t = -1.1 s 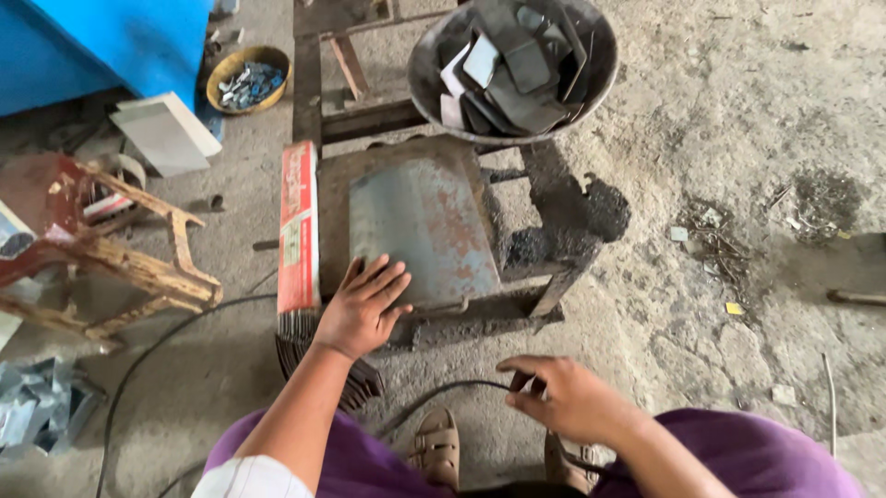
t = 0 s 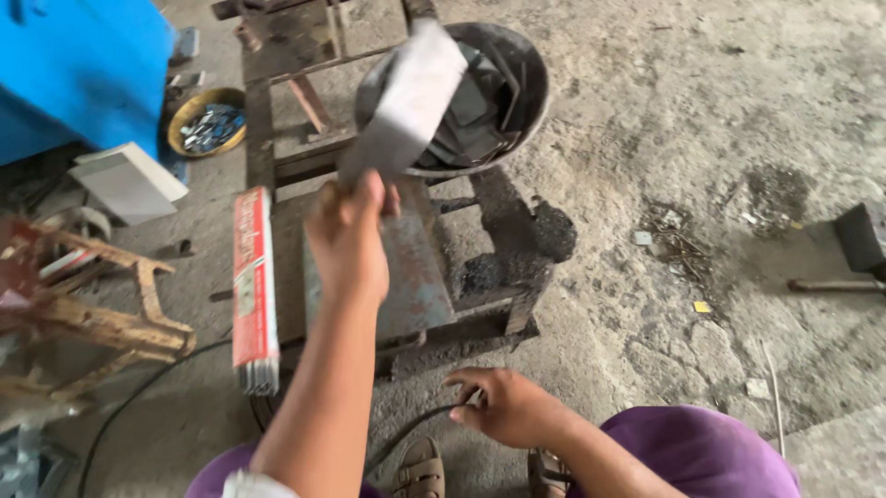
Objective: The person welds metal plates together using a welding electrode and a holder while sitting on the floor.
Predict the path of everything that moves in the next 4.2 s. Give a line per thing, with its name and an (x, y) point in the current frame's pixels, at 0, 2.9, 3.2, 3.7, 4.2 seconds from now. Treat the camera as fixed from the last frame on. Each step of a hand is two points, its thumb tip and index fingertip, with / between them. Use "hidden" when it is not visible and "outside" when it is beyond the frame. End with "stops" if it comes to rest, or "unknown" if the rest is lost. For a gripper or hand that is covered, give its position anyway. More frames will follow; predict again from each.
bent grey metal strip: (406, 104) (382, 306) stops
black electrode holder with welding rod and cable: hidden hidden (575, 423) (583, 387) (582, 379)
left hand: (390, 182)/(390, 183) (376, 326)/(378, 316) stops

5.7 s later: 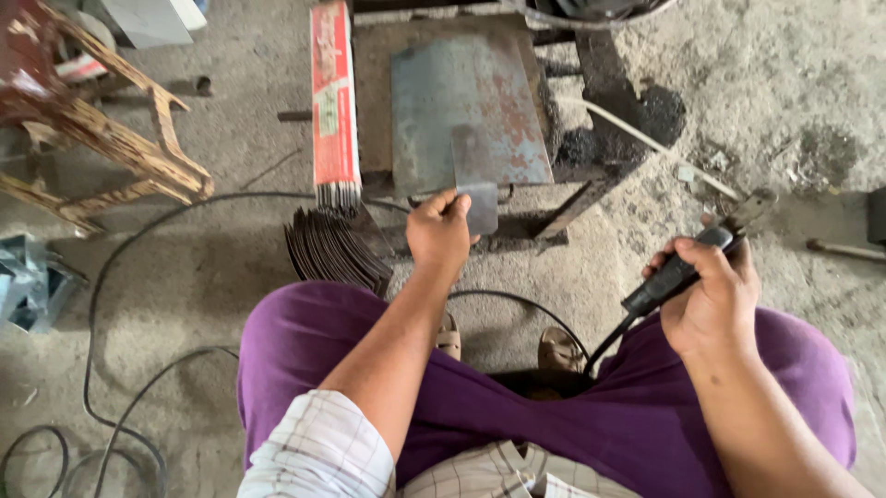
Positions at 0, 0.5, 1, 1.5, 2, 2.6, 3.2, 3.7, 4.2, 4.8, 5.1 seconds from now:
black electrode holder with welding rod and cable: (692, 261) (685, 267) (683, 266) (679, 265) (676, 264) (668, 267) (620, 267) (619, 269) (623, 271) (641, 265) (639, 263)
right hand: (686, 246)/(707, 218) (676, 255)/(699, 224) (672, 255)/(695, 224) (670, 256)/(691, 223) (665, 254)/(689, 223) (643, 265)/(679, 230) (575, 290)/(626, 247) (571, 289)/(619, 256) (581, 288)/(622, 244) (617, 259)/(647, 224) (621, 261)/(648, 223)

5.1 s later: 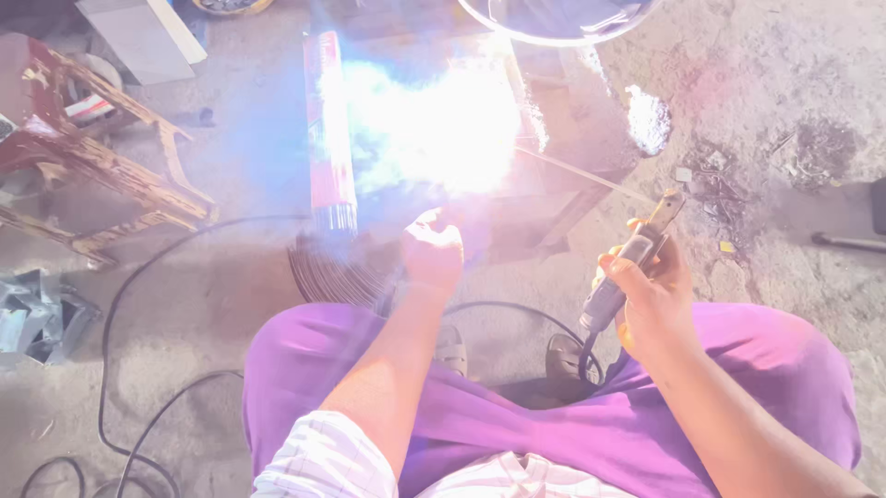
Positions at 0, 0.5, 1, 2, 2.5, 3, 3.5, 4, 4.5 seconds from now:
bent grey metal strip: (469, 201) (471, 199) (469, 197) (471, 196) (470, 198) (467, 196) (482, 184) (488, 179) (493, 178)
black electrode holder with welding rod and cable: (629, 264) (629, 266) (630, 265) (633, 263) (632, 262) (652, 266) (605, 311) (466, 368) (455, 349)
left hand: (458, 218)/(455, 210) (461, 214)/(458, 208) (461, 215)/(459, 210) (462, 210)/(460, 207) (461, 213)/(461, 209) (460, 213)/(461, 216) (472, 215)/(477, 227) (478, 218)/(493, 234) (485, 224)/(503, 237)
right hand: (610, 264)/(634, 225) (611, 260)/(633, 227) (617, 258)/(634, 226) (614, 259)/(634, 226) (613, 261)/(633, 228) (639, 254)/(662, 220) (563, 339)/(610, 270) (445, 414)/(467, 320) (437, 396)/(460, 306)

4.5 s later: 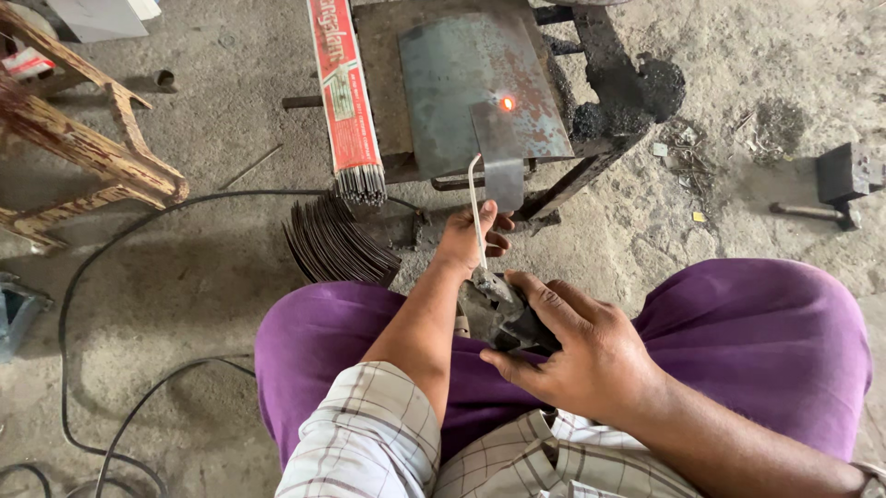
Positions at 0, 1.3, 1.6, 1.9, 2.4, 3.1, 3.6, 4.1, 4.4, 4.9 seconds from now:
black electrode holder with welding rod and cable: (509, 314) (513, 309) (515, 308) (514, 306) (514, 310) (510, 305) (520, 300) (738, 218) (703, 274) (691, 256)
left hand: (491, 202)/(505, 216) (501, 213)/(504, 193) (499, 202)/(506, 216) (498, 204)/(499, 221) (497, 206)/(499, 219) (513, 251)/(508, 241) (505, 267)/(501, 264) (507, 253)/(493, 254) (493, 236)/(479, 241) (480, 218)/(460, 235)
right hand: (491, 362)/(514, 270) (492, 350)/(513, 270) (494, 345)/(515, 264) (491, 342)/(512, 262) (490, 355)/(514, 261) (494, 340)/(500, 263) (495, 332)/(514, 253) (740, 212)/(768, 171) (701, 244)/(706, 226) (672, 248)/(683, 232)

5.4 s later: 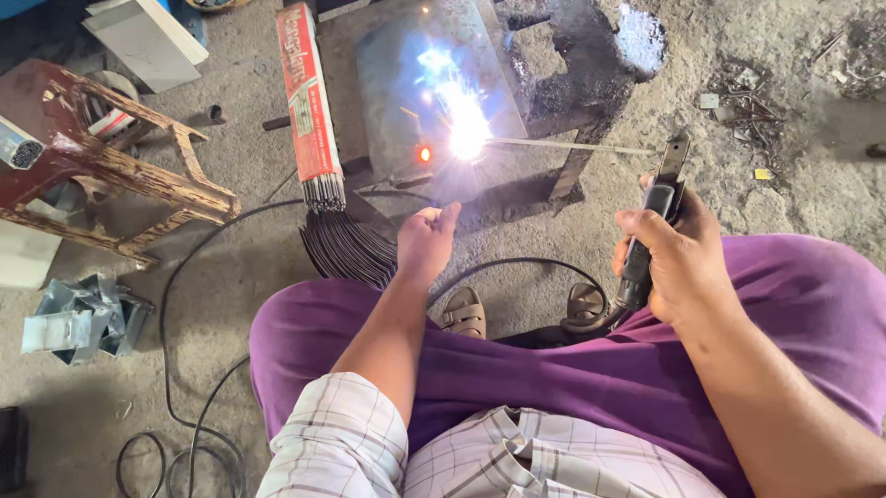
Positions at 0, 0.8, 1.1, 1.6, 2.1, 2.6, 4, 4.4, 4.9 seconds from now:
black electrode holder with welding rod and cable: (655, 221) (650, 221) (656, 217) (644, 219) (641, 218) (645, 217) (674, 211) (493, 259) (428, 232)
left hand: (457, 206)/(448, 224) (458, 209)/(445, 235) (455, 207)/(442, 244) (457, 208)/(447, 239) (457, 209)/(450, 230) (459, 206)/(449, 224) (500, 231)/(493, 240) (529, 290)/(522, 275) (542, 258)/(537, 210)
right hand: (626, 216)/(643, 182) (632, 213)/(640, 183) (636, 212)/(643, 181) (623, 210)/(633, 183) (625, 211)/(632, 182) (629, 210)/(636, 178) (659, 190)/(675, 165) (476, 309)/(496, 220) (417, 278)/(424, 177)

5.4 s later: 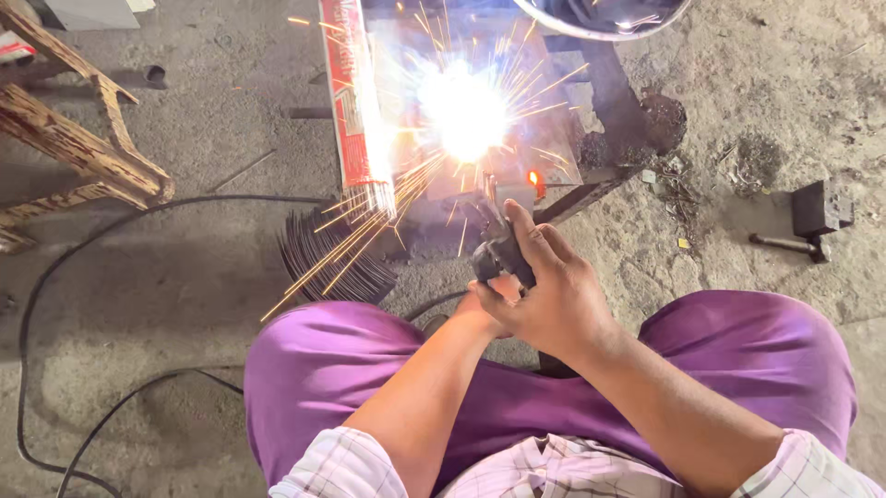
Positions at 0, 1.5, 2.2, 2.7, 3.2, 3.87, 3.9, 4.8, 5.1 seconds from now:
black electrode holder with welding rod and cable: (503, 249) (507, 246) (507, 259) (512, 265) (507, 262) (510, 261) (510, 261) (513, 257) (556, 251)
left hand: (543, 300)/(546, 248) (542, 292)/(539, 263) (532, 258)/(532, 259) (539, 265)/(537, 258) (544, 269)/(541, 258) (541, 266)/(539, 253) (542, 264)/(539, 251) (534, 265)/(526, 243) (517, 284)/(510, 230)
right hand: (480, 288)/(516, 197) (488, 284)/(522, 192) (488, 306)/(524, 215) (492, 303)/(523, 217) (490, 303)/(519, 213) (491, 303)/(521, 211) (492, 302)/(521, 211) (494, 298)/(527, 206) (531, 272)/(558, 211)

